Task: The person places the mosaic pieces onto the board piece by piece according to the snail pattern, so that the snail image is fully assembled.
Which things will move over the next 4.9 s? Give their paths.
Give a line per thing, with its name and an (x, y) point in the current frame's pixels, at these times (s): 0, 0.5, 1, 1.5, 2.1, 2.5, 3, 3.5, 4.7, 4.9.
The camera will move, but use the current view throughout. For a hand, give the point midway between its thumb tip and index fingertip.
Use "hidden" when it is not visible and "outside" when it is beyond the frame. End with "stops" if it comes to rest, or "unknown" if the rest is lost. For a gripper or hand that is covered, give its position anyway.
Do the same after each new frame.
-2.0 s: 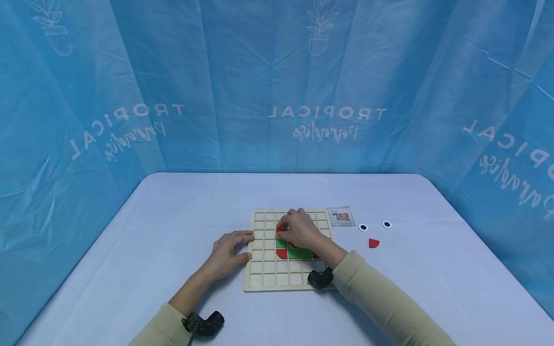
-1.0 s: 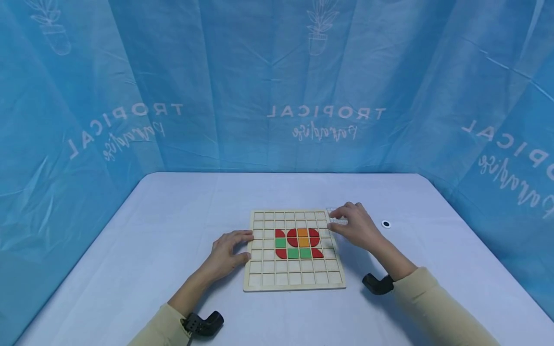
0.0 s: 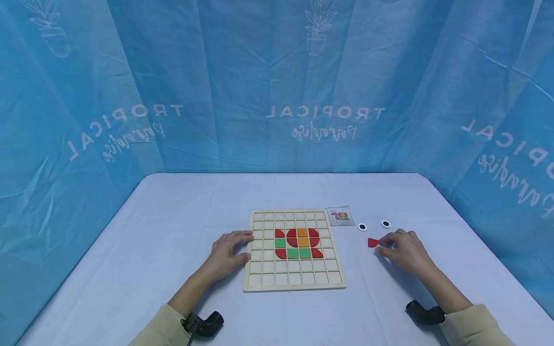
red quarter-circle mosaic piece: (373, 242) (362, 243) (358, 243) (361, 243) (309, 227) (277, 228) (268, 232) stops
right hand: (371, 247) (356, 244) (350, 244) (356, 243) (305, 227) (274, 228) (265, 231) (265, 234) (345, 218) (351, 221)

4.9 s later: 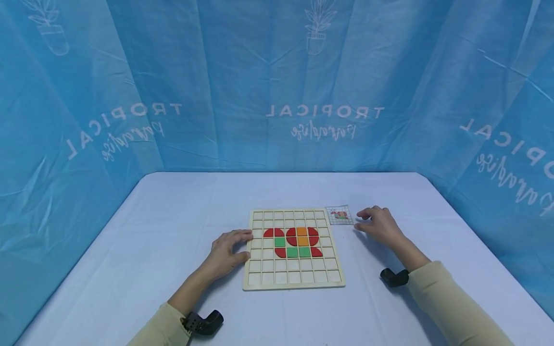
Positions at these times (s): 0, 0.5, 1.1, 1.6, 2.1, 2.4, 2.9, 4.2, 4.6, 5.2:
black-and-white eye piece: hidden (361, 225) (357, 222) (317, 214) (282, 216) (277, 217) (279, 221) stops
right hand: (350, 220) (354, 225) (350, 222) (310, 215) (275, 217) (269, 218) (271, 222) (304, 204) (355, 208) (376, 218)

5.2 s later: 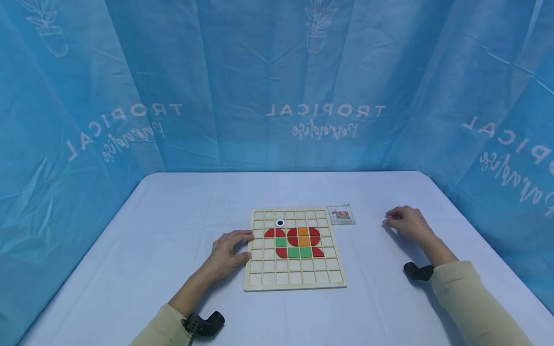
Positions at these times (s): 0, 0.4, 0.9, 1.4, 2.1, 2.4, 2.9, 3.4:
black-and-white eye piece: (386, 222) (386, 221) (384, 221) (342, 213) (276, 214) (270, 216) (269, 221) (268, 223)
right hand: (377, 218) (379, 221) (377, 221) (335, 213) (270, 215) (263, 217) (262, 222) (262, 223)

